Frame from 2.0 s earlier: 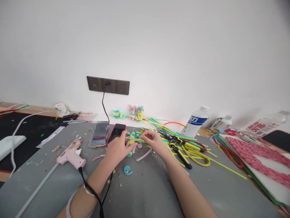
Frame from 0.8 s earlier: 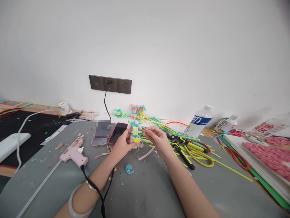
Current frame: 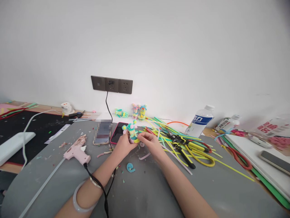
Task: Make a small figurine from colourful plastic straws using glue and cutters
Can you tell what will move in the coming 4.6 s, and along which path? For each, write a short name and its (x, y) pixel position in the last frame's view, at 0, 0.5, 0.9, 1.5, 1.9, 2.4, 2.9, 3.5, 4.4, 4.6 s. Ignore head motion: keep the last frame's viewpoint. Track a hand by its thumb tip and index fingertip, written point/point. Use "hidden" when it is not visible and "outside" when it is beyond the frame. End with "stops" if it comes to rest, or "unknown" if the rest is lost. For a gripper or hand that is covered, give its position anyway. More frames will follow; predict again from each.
teal, yellow and pink figurine: (132, 133) (132, 133) (136, 132) (140, 131) (141, 131) (135, 131) (134, 131) (135, 133) (135, 132) (133, 130)
left hand: (137, 142)/(134, 135) (137, 143)/(135, 137) (142, 144)/(137, 130) (141, 142)/(141, 131) (141, 142)/(140, 132) (139, 133)/(138, 131) (143, 141)/(139, 132) (144, 143)/(140, 131) (141, 136)/(138, 129) (138, 134)/(137, 127)
right hand: (137, 135)/(138, 139) (136, 137)/(138, 140) (138, 135)/(140, 138) (142, 133)/(142, 136) (142, 134)/(143, 137) (144, 130)/(144, 134) (139, 135)/(140, 138) (138, 136)/(143, 137) (141, 133)/(141, 131) (140, 135)/(141, 131)

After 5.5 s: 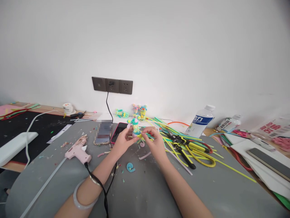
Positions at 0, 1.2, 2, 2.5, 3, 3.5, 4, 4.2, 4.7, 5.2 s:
teal, yellow and pink figurine: (136, 130) (139, 137) (134, 145) stops
black and yellow cutters: (182, 151) (182, 151) (182, 151) (182, 151) (180, 142) (225, 146) (180, 159) (169, 159) (156, 158) (157, 160)
left hand: (141, 138)/(138, 129) (142, 140)/(141, 134) (139, 137)/(138, 137) (137, 135)/(136, 136) (125, 127)/(127, 126) (136, 132)/(136, 134) (143, 138)/(141, 142) (143, 139)/(141, 142) (143, 140)/(140, 144) (145, 142)/(139, 145)
right hand: (143, 133)/(143, 134) (149, 128)/(148, 126) (142, 133)/(141, 136) (162, 128)/(161, 128) (180, 146)/(182, 149) (221, 158)/(214, 149) (169, 168)/(163, 157) (162, 168)/(164, 157) (159, 173)/(158, 160) (160, 175)/(159, 165)

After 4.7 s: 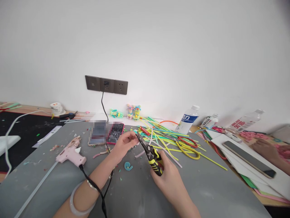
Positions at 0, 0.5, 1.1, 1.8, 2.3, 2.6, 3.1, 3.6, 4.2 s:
black and yellow cutters: (152, 155) (152, 156) (153, 158) (159, 156) (176, 145) (174, 144) (189, 147) stops
right hand: (154, 168)/(153, 157) (155, 170)/(154, 161) (155, 171)/(155, 165) (158, 167)/(159, 162) (174, 151)/(179, 145) (169, 143)/(174, 138) (138, 132)/(138, 134) (140, 136)/(138, 138) (139, 135)/(139, 139)

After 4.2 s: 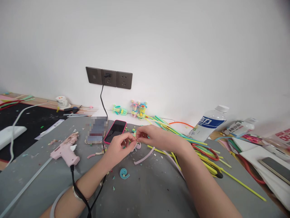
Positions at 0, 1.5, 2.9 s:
teal, yellow and pink figurine: (133, 134) (139, 148) (132, 135)
left hand: (136, 142)/(134, 146) (131, 152)/(138, 140) (129, 141)/(130, 131)
right hand: (138, 139)/(139, 143) (146, 144)/(146, 149) (154, 144)/(156, 145)

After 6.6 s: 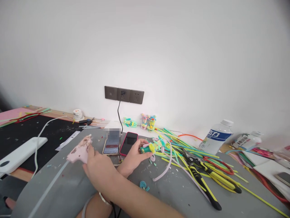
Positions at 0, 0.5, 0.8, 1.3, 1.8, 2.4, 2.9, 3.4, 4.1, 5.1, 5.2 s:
teal, yellow and pink figurine: (155, 147) (148, 140) (145, 137) (149, 139) stops
pink hot glue gun: (81, 153) (151, 129) (182, 142) (177, 149) (176, 150) (177, 150) (176, 151) (177, 151) (177, 150) (178, 150) (183, 149)
right hand: (83, 167)/(90, 147) (150, 132)/(138, 135) (182, 145)/(172, 148) (176, 154)/(170, 162) (176, 153)/(173, 165) (175, 154)/(169, 161) (174, 155)/(175, 167) unknown

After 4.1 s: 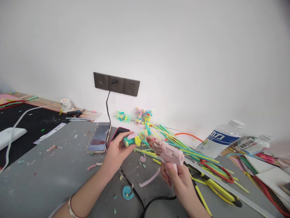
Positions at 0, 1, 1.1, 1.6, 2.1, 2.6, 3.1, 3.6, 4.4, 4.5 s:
teal, yellow and pink figurine: (138, 139) (138, 138) (138, 138) (140, 140) (141, 143) (143, 145) (135, 132) (137, 134) (145, 146) (145, 147)
pink hot glue gun: (169, 153) (171, 154) (176, 154) (180, 143) (108, 151) (61, 156) (66, 159) stops
right hand: (166, 161)/(168, 179) (170, 162)/(168, 178) (174, 160)/(167, 173) (189, 144)/(166, 145) unknown

